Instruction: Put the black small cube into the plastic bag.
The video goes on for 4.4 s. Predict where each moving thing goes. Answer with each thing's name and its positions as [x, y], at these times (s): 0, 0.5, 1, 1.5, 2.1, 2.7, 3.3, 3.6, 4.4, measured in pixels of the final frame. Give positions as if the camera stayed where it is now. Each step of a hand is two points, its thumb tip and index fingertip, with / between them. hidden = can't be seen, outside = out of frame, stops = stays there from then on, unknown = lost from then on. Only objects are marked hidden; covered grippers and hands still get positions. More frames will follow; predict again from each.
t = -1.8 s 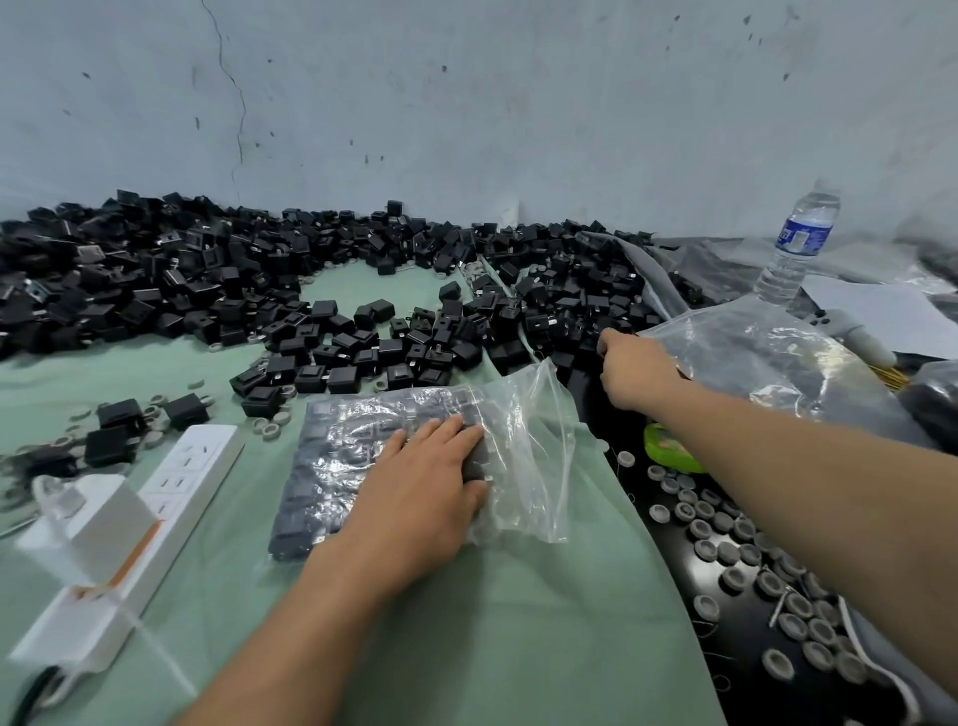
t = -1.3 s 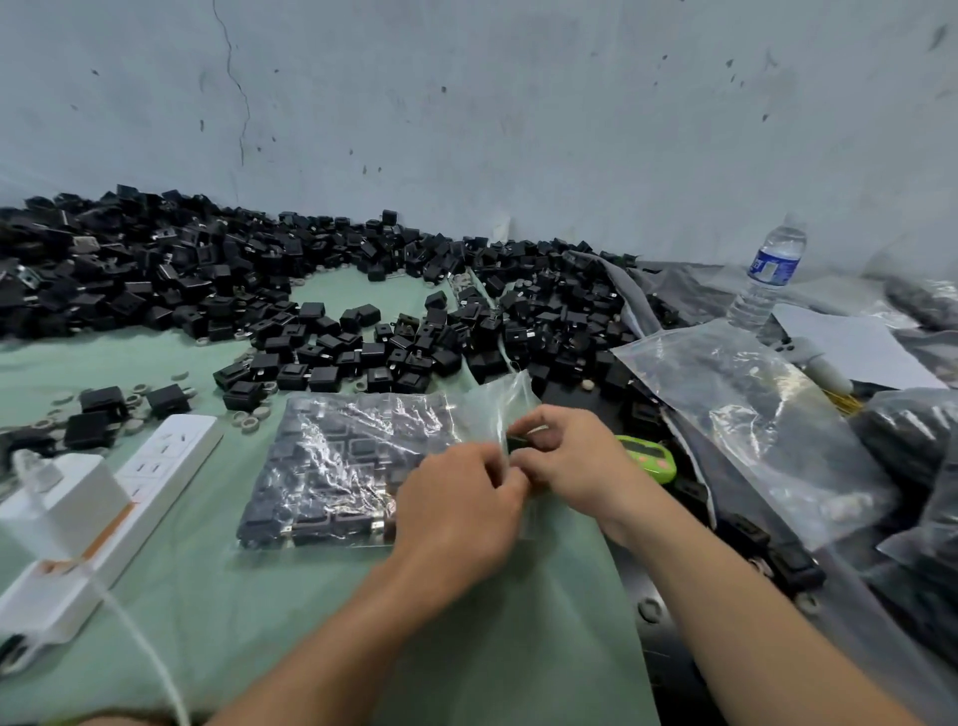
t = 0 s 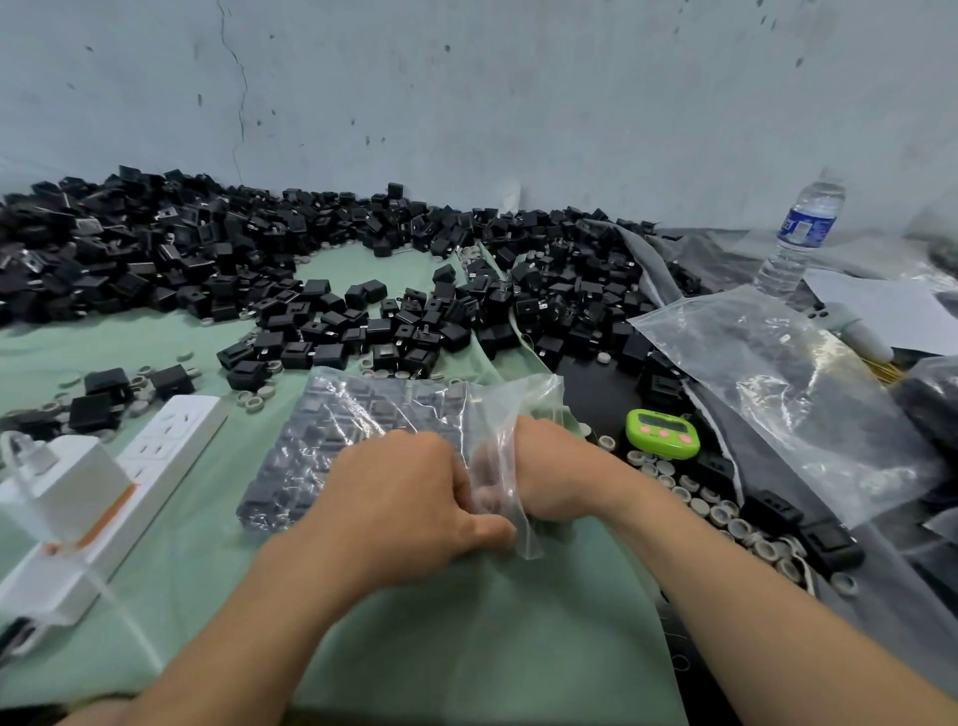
left hand: [507, 528]/[465, 518] [500, 510]/[468, 524] [450, 540]/[404, 496] [429, 527]/[434, 499] [411, 496]/[403, 492] [439, 506]/[435, 487] [423, 541]/[429, 402] [432, 531]/[428, 397] [481, 448]/[464, 379]
right hand: [489, 488]/[499, 496] [476, 499]/[501, 501] [460, 528]/[487, 514] [472, 514]/[478, 505] [488, 487]/[497, 495] [444, 506]/[498, 506] [462, 485]/[478, 485] [485, 474]/[494, 481] [560, 352]/[542, 322]

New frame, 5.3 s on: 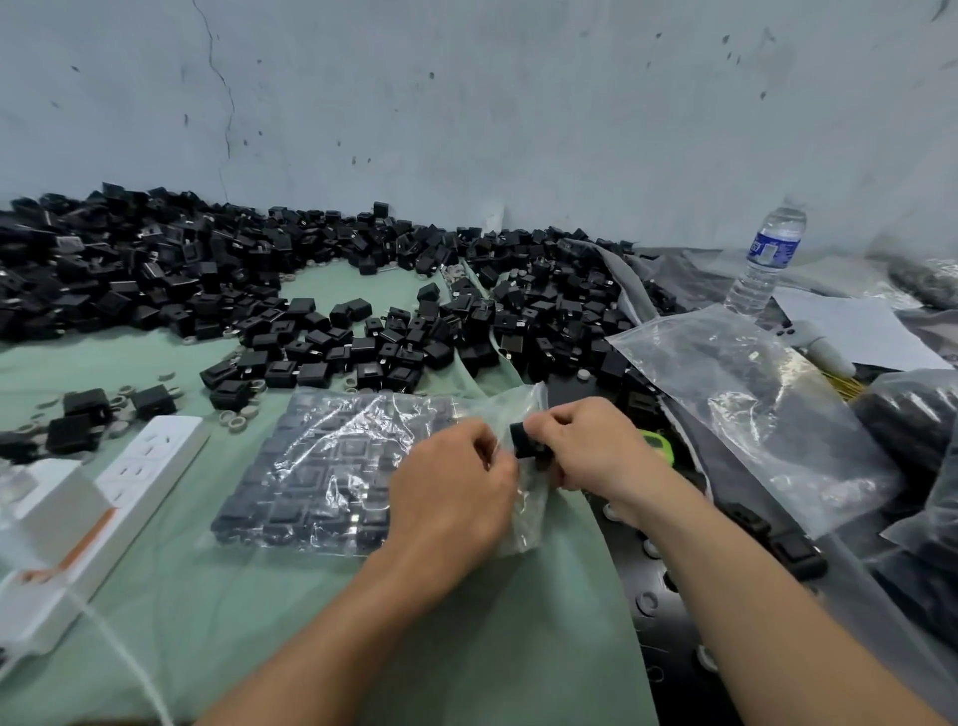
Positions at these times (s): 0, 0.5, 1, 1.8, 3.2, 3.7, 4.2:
clear plastic bag of black cubes: [386, 472] [390, 479] [395, 479] [381, 497] [373, 499] stops
left hand: [506, 440]/[493, 466] [528, 465]/[521, 480] [469, 438]/[461, 385] [452, 453]/[448, 395] [462, 454]/[473, 401] [461, 458]/[460, 395] [514, 471]/[465, 497]
right hand: [527, 421]/[533, 457] [501, 431]/[508, 446] [495, 440]/[491, 436] [485, 445]/[477, 458] [569, 366]/[563, 343] [531, 371]/[544, 353] [496, 457]/[505, 446]

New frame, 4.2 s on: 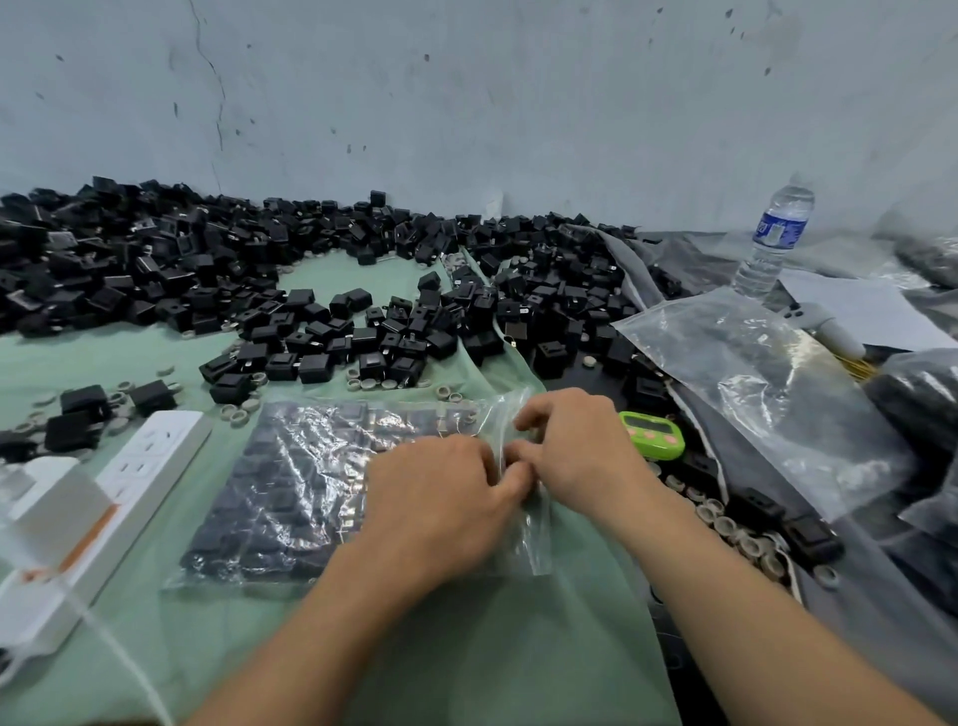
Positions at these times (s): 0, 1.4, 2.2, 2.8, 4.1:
small black charger cube: hidden hidden [566, 435] [475, 460] [469, 463]
left hand: [524, 459]/[474, 488] [483, 450]/[473, 385] [543, 472]/[481, 493] [413, 400]/[440, 423] [489, 469]/[471, 393]
right hand: [504, 446]/[513, 435] [578, 382]/[555, 371] [580, 454]/[525, 429] [546, 470]/[511, 475] [547, 427]/[531, 423]

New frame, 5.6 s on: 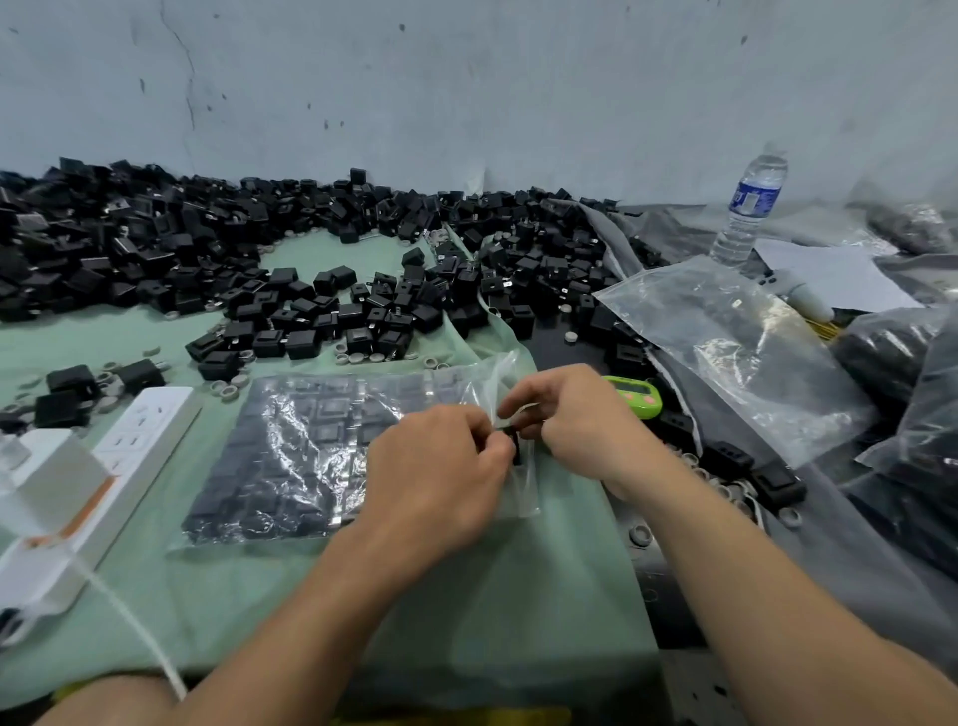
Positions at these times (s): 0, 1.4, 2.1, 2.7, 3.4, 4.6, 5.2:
clear plastic bag of black cubes: [371, 454] [372, 453] [344, 441] stops
small black charger cube: [510, 445] [455, 453] hidden hidden hidden hidden hidden
small black charger cube: hidden hidden hidden [501, 296] [490, 424] [449, 458] hidden
left hand: [500, 428]/[486, 453] [406, 440]/[397, 447] [474, 469]/[444, 374] [477, 465]/[444, 373] [469, 426]/[483, 433] [427, 453]/[454, 423] [470, 429]/[471, 445]
right hand: [550, 432]/[504, 426] [446, 488]/[476, 467] [433, 451]/[454, 456] [529, 334]/[519, 316] [500, 439]/[466, 417] [481, 486]/[462, 467] [474, 465]/[484, 466]

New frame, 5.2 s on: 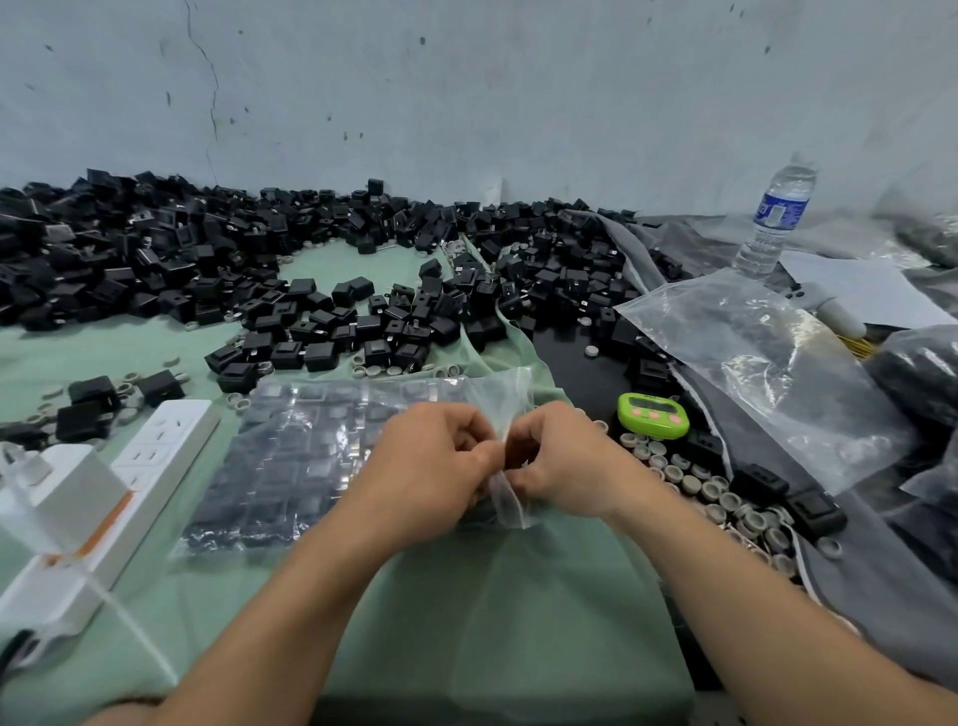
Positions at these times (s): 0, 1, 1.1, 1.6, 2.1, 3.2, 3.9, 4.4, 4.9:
small black charger cube: hidden hidden hidden hidden hidden [540, 386] [518, 424] [514, 422] hidden
left hand: [493, 449]/[494, 466] [449, 537]/[440, 474] [450, 537]/[440, 468] [448, 532]/[442, 464] [503, 496]/[472, 397] [524, 399]/[487, 412] [483, 383]/[485, 413] [492, 390]/[491, 413] [456, 397]/[450, 347]
right hand: [495, 485]/[507, 487] [484, 526]/[491, 504] [484, 513]/[488, 499] [462, 529]/[489, 499] [498, 453]/[483, 459] [550, 405]/[535, 375] [524, 432]/[491, 431] [502, 433]/[487, 427] [519, 421]/[493, 412]

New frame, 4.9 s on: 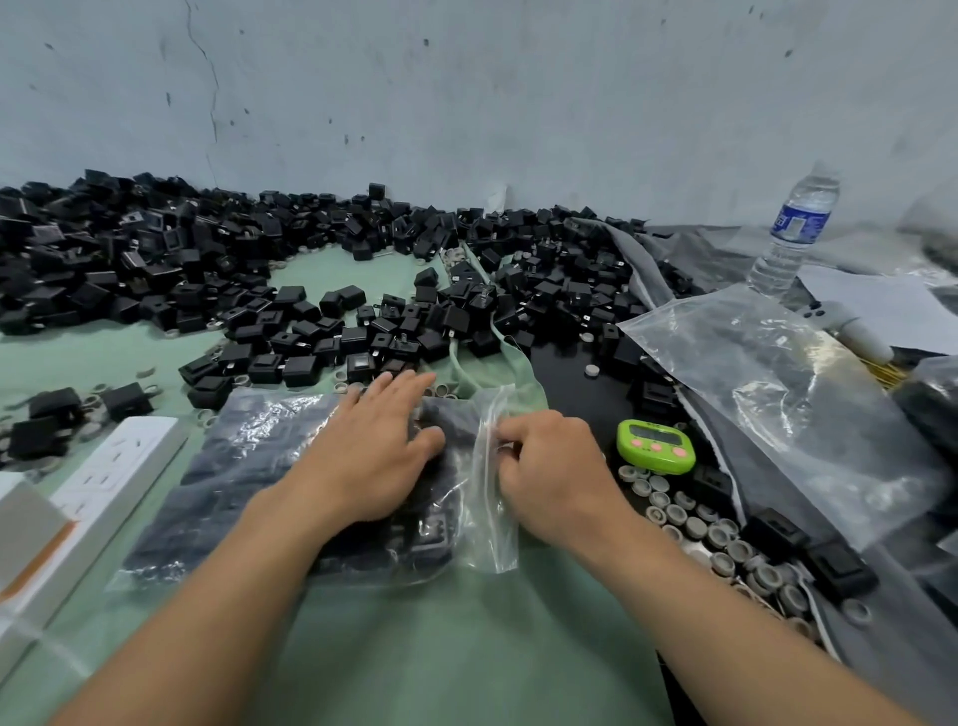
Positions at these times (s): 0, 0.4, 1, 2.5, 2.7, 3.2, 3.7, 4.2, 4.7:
left hand: [439, 422]/[436, 365] [448, 430]/[438, 374] [461, 445]/[469, 382] [475, 461]/[468, 381] [473, 461]/[466, 378] [500, 454]/[456, 473] [446, 378]/[446, 422] [453, 439]/[450, 378] [483, 462]/[475, 391]
right hand: [505, 451]/[478, 440] [490, 453]/[478, 464] [479, 453]/[460, 435] [523, 442]/[495, 427] [526, 438]/[494, 433] [521, 467]/[507, 427] [483, 454]/[479, 430] [478, 441]/[471, 450] [594, 377]/[586, 346]

